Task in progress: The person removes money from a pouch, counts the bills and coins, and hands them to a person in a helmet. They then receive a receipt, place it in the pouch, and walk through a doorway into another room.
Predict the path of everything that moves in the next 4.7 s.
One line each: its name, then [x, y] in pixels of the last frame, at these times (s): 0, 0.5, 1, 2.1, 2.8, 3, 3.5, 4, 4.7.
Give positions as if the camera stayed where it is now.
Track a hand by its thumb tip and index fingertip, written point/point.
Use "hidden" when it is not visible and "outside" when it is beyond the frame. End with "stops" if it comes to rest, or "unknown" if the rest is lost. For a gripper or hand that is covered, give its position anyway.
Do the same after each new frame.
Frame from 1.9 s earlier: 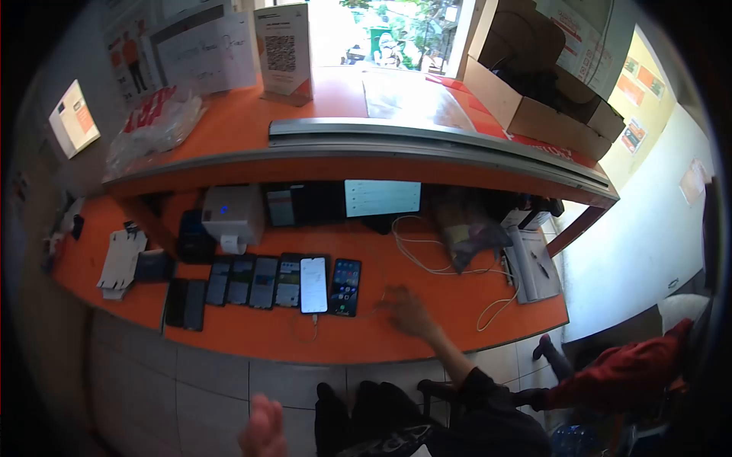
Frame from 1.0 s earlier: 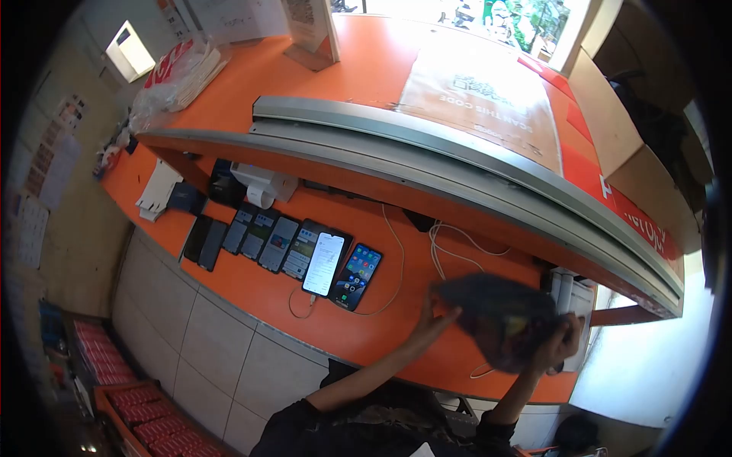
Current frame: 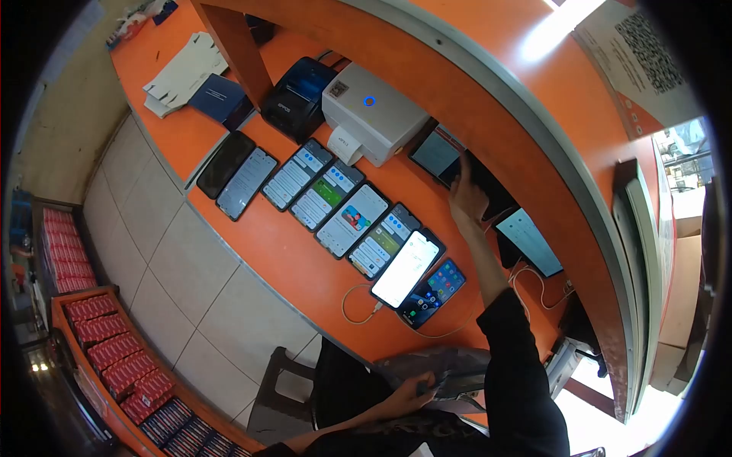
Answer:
gray mesh zipper bag: [440, 377] [436, 374] [443, 375] [458, 389] [468, 375] [482, 375] [489, 360] stops
small pink coin purse: hidden hidden hidden hidden hidden [496, 387] [516, 439] [516, 421] [518, 435]
left hand: [435, 393]/[429, 390] [432, 392]/[427, 385] [433, 389]/[426, 384] [421, 404]/[422, 388] [444, 404]/[449, 388] [465, 411]/[477, 395] [524, 432]/[535, 408] [521, 416]/[523, 400] [514, 426]/[519, 413]
right hand: [454, 179]/[459, 154] [440, 190]/[434, 163] [450, 217]/[450, 196] [519, 384]/[521, 379] [446, 378]/[459, 364] [496, 400]/[505, 392] [525, 438]/[536, 427] [506, 442]/[519, 433] [539, 437]/[541, 437]

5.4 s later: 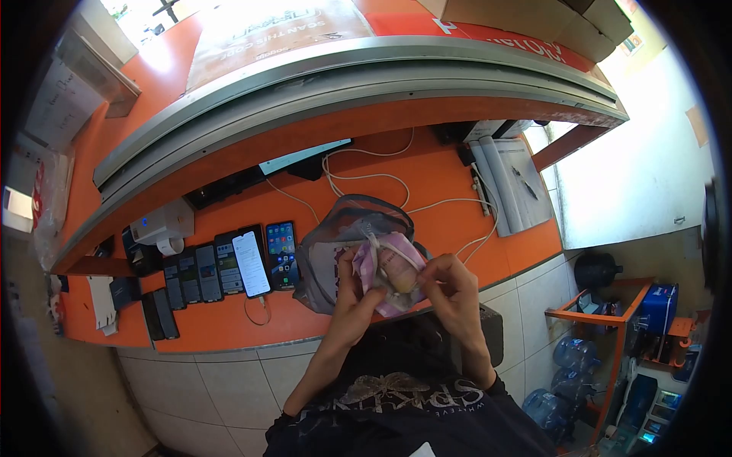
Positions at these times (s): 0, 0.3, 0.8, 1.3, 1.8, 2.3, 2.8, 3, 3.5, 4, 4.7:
small pink coin purse: [391, 274] [389, 271] [384, 275] [389, 277] [394, 277] [394, 276] [392, 268] [397, 268] [389, 270] [381, 234] [388, 218]
purple banknote: hidden hidden hidden hidden hidden hidden hidden hidden [423, 273] [442, 221] [466, 226]
left hand: [383, 288]/[362, 245] [382, 295]/[362, 249] [380, 283]/[357, 252] [383, 298]/[357, 254] [386, 311]/[359, 255] [385, 312]/[359, 250] [406, 292]/[374, 242] [410, 288]/[377, 240] [402, 281]/[385, 252] [386, 231]/[384, 224] [396, 203]/[409, 203]
right hand: [422, 280]/[421, 272] [422, 273]/[421, 262] [402, 297]/[397, 283] [410, 284]/[418, 264] [405, 296]/[406, 285] [408, 302]/[401, 288] [416, 295]/[415, 284] [414, 293]/[420, 284] [454, 260]/[467, 260] [459, 223]/[464, 218] [487, 220]/[487, 211]

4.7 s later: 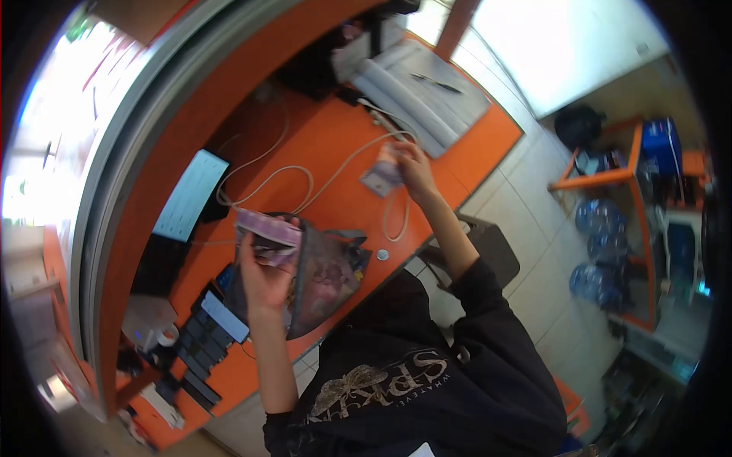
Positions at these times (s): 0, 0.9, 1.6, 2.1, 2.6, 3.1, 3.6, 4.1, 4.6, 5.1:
small pink coin purse: [269, 238] [302, 194] [302, 194] [302, 194] [302, 194] [302, 194] [302, 194] [302, 194] [315, 190] [308, 203]
purple banknote: [384, 171] [378, 180] stops
folded yellow-green banknote: hidden [441, 268] [392, 237] hidden hidden hidden hidden hidden hidden hidden
left hand: [252, 230]/[269, 218] [373, 235]/[354, 196] [387, 222]/[386, 217] [378, 217]/[377, 208] [423, 266]/[421, 259] [454, 367]/[451, 360] [260, 261]/[254, 259] [233, 219]/[242, 213] [261, 251]/[265, 243] [328, 285]/[315, 274]
right hand: [399, 156]/[395, 145] [444, 352]/[447, 346] [395, 235]/[396, 229] [396, 239]/[395, 234] [421, 295]/[417, 288] [506, 327]/[500, 326] [389, 199]/[379, 181] [326, 185]/[320, 171] [326, 184]/[319, 176] [288, 247]/[287, 242]

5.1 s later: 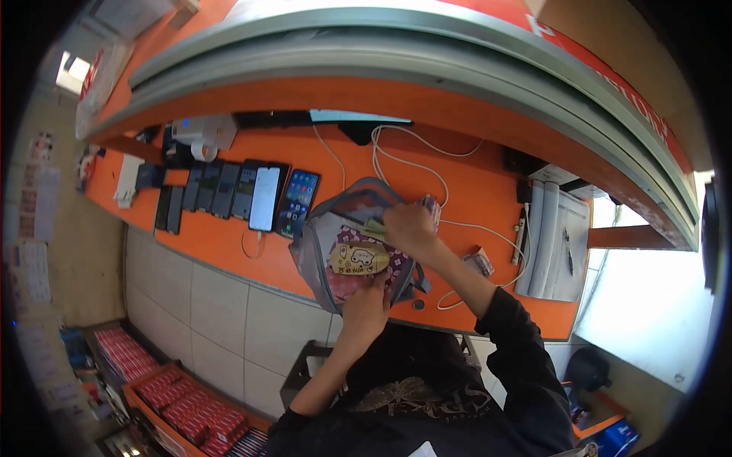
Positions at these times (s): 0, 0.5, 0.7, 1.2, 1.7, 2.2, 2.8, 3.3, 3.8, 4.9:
small pink coin purse: [430, 213] [430, 213] [430, 213] [430, 213] [430, 213] [430, 213] [430, 213] [430, 213] [430, 213] [473, 278]
purple banknote: [478, 264] [478, 264] [478, 264] [478, 264] [478, 264] [478, 264] [479, 262] [466, 264] [417, 298] [443, 267]
yellow-green banknote: [376, 228] [473, 223] [483, 222] [490, 218] stops
folded yellow-green banknote: hidden hidden hidden hidden hidden hidden hidden [507, 287] [452, 304] hidden
silver coin: [419, 304] [419, 304] [419, 304] [419, 304] [432, 309] [450, 316] [482, 271] [499, 244] stops
silver coin: hidden hidden hidden [370, 260] [406, 298] [447, 315] [480, 280] [497, 258] stops
left hand: [386, 291]/[386, 273] [348, 275]/[351, 234] [358, 273]/[363, 241] [371, 272]/[389, 242] [404, 263]/[439, 261] [448, 279]/[476, 273] [486, 262]/[485, 241] [479, 262]/[483, 252] [442, 309]/[432, 300] [476, 304]/[469, 273]
right hand: [390, 232]/[391, 227] [480, 229]/[481, 231] [487, 233]/[493, 238] [425, 312]/[426, 300] [434, 310]/[437, 307] [456, 321]/[461, 311] [507, 247]/[509, 243] [518, 273]/[513, 259] [454, 305]/[460, 289] [487, 292]/[498, 299]

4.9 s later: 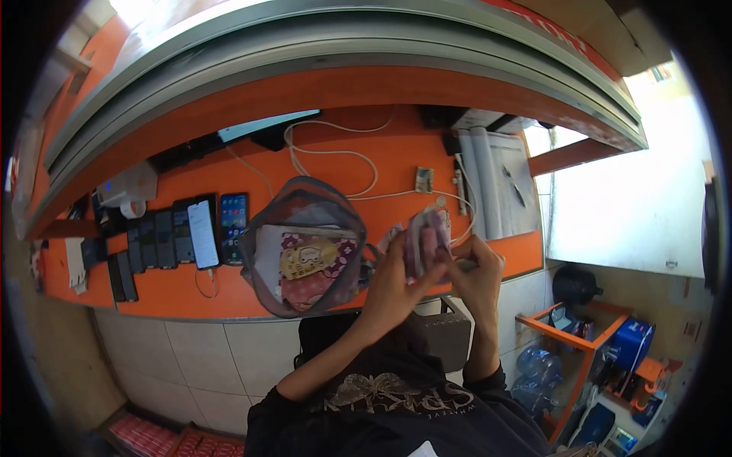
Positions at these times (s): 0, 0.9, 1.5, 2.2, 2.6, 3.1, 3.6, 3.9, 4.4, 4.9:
small pink coin purse: [426, 242] [430, 242] [396, 228] [396, 233] [393, 233] [386, 229] stops
purple banknote: [391, 242] [443, 283] [433, 297] [421, 314] hidden hidden hidden hidden hidden hidden
purple banknote: hidden hidden [456, 259] [425, 273] [381, 311] [403, 251] [434, 286] [414, 226] [420, 236] hidden
yellow-green banknote: [424, 179] [424, 179] [424, 179] [424, 179] [424, 179] [435, 188] [438, 246] [441, 253] [442, 263] [399, 275]
folded yellow-green banknote: hidden hidden [490, 280] hidden hidden [453, 218] [468, 277] [479, 260] [447, 247] hidden
left hand: [436, 267]/[418, 239] [425, 253]/[429, 246] [401, 236]/[386, 224] [428, 280]/[420, 252] [378, 307]/[375, 280] [403, 247]/[404, 241] [425, 246]/[425, 253] [424, 241]/[423, 233] [431, 239]/[411, 215] [399, 275]/[406, 264]
right hand: [444, 252]/[457, 254] [459, 257]/[466, 254] [482, 253]/[484, 254] [464, 257]/[460, 252] [397, 233]/[406, 219] [437, 192]/[437, 196] [461, 250]/[456, 242] [484, 254]/[480, 242] [449, 257]/[445, 236] [449, 222]/[452, 213]

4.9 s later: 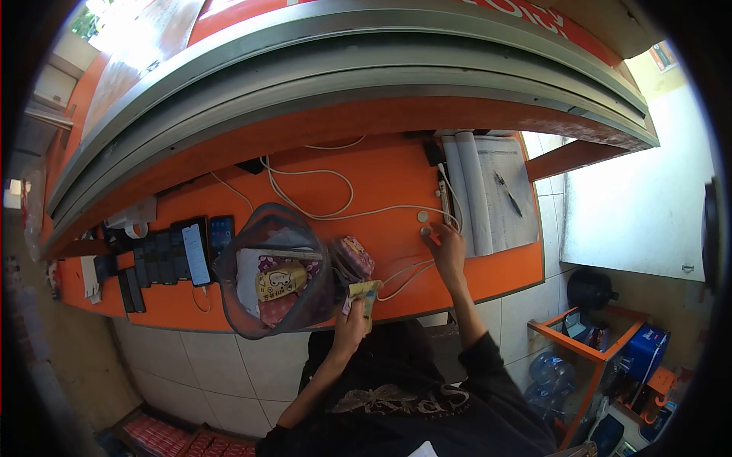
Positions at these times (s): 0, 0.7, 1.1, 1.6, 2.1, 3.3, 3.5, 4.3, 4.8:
small pink coin purse: [352, 258] [352, 258] [352, 258] [352, 258] [375, 241] [395, 251] [394, 250] [310, 270] hidden
yellow-green banknote: [363, 300] [355, 310] [363, 285] hidden hidden [386, 267] [381, 269] [343, 282] [165, 314]
left hand: [363, 300]/[371, 289] [359, 289]/[354, 295] [377, 290]/[367, 281] [359, 266]/[351, 267] [383, 248]/[374, 243] [400, 237]/[394, 230] [396, 233]/[389, 226] [328, 242]/[332, 240] [150, 309]/[146, 292]
right hand: [425, 241]/[429, 231] [422, 220]/[436, 210] [421, 221]/[434, 214] [382, 246]/[382, 245] [387, 239]/[384, 237] [404, 231]/[406, 227] [400, 233]/[399, 229] [375, 278]/[376, 259] [253, 299]/[232, 288]

